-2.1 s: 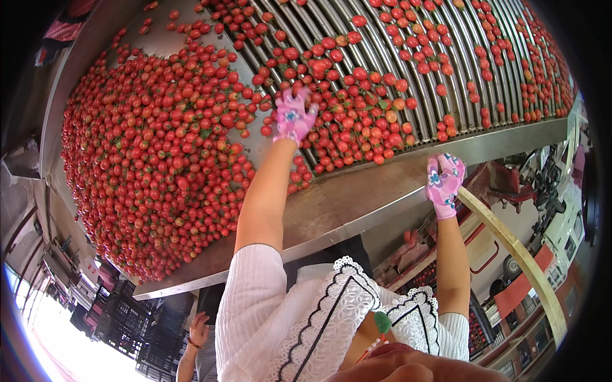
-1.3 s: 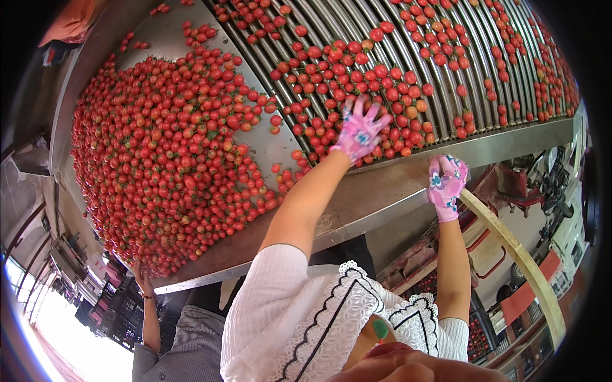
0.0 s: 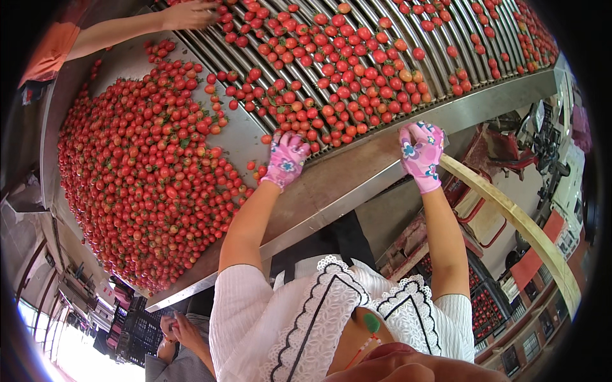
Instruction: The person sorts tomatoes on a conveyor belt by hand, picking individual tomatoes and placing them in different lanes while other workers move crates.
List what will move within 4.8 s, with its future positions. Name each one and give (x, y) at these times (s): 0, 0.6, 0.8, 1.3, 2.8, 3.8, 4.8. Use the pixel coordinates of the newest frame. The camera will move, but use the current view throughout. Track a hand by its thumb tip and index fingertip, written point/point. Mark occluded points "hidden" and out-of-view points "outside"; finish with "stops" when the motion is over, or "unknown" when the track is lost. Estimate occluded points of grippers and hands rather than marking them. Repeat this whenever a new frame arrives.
small red tomato: hidden (271, 120) (279, 131) hidden hidden hidden hidden
small red tomato: hidden hidden hidden hidden hidden (425, 51) (413, 191)
left hand: (302, 156)/(306, 145) (272, 117)/(265, 111) (282, 128)/(277, 125) (367, 192)/(369, 184) (309, 109)/(317, 106) (338, 208)/(341, 184) (336, 210)/(340, 187)
right hand: (403, 131)/(407, 132) (406, 130)/(409, 131) (406, 131)/(408, 131) (400, 131)/(403, 130) (402, 130)/(401, 123) (424, 56)/(421, 47) (410, 191)/(415, 182)

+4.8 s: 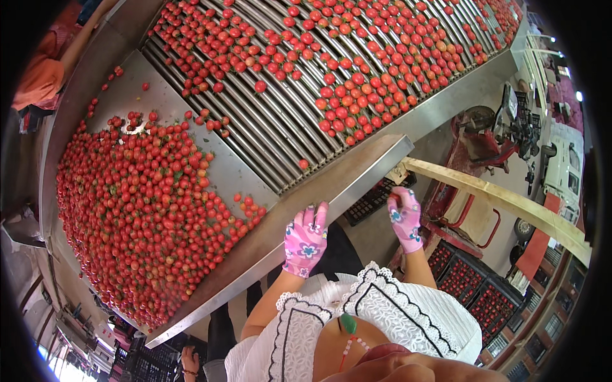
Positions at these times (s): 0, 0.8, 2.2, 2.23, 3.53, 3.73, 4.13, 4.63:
left hand: (322, 227)/(323, 204) (149, 166)/(134, 166) (204, 184)/(191, 178) (210, 183)/(197, 176) (223, 238)/(219, 236) (224, 237)/(220, 235) (224, 242)/(224, 243) (228, 252)/(225, 250)
right hand: (391, 199)/(394, 188) (382, 143)/(381, 138) (372, 145)/(372, 141) (372, 144)/(371, 141) (338, 126)/(340, 121) (335, 128)/(334, 122) (342, 139)/(339, 131) (312, 145)/(297, 129)

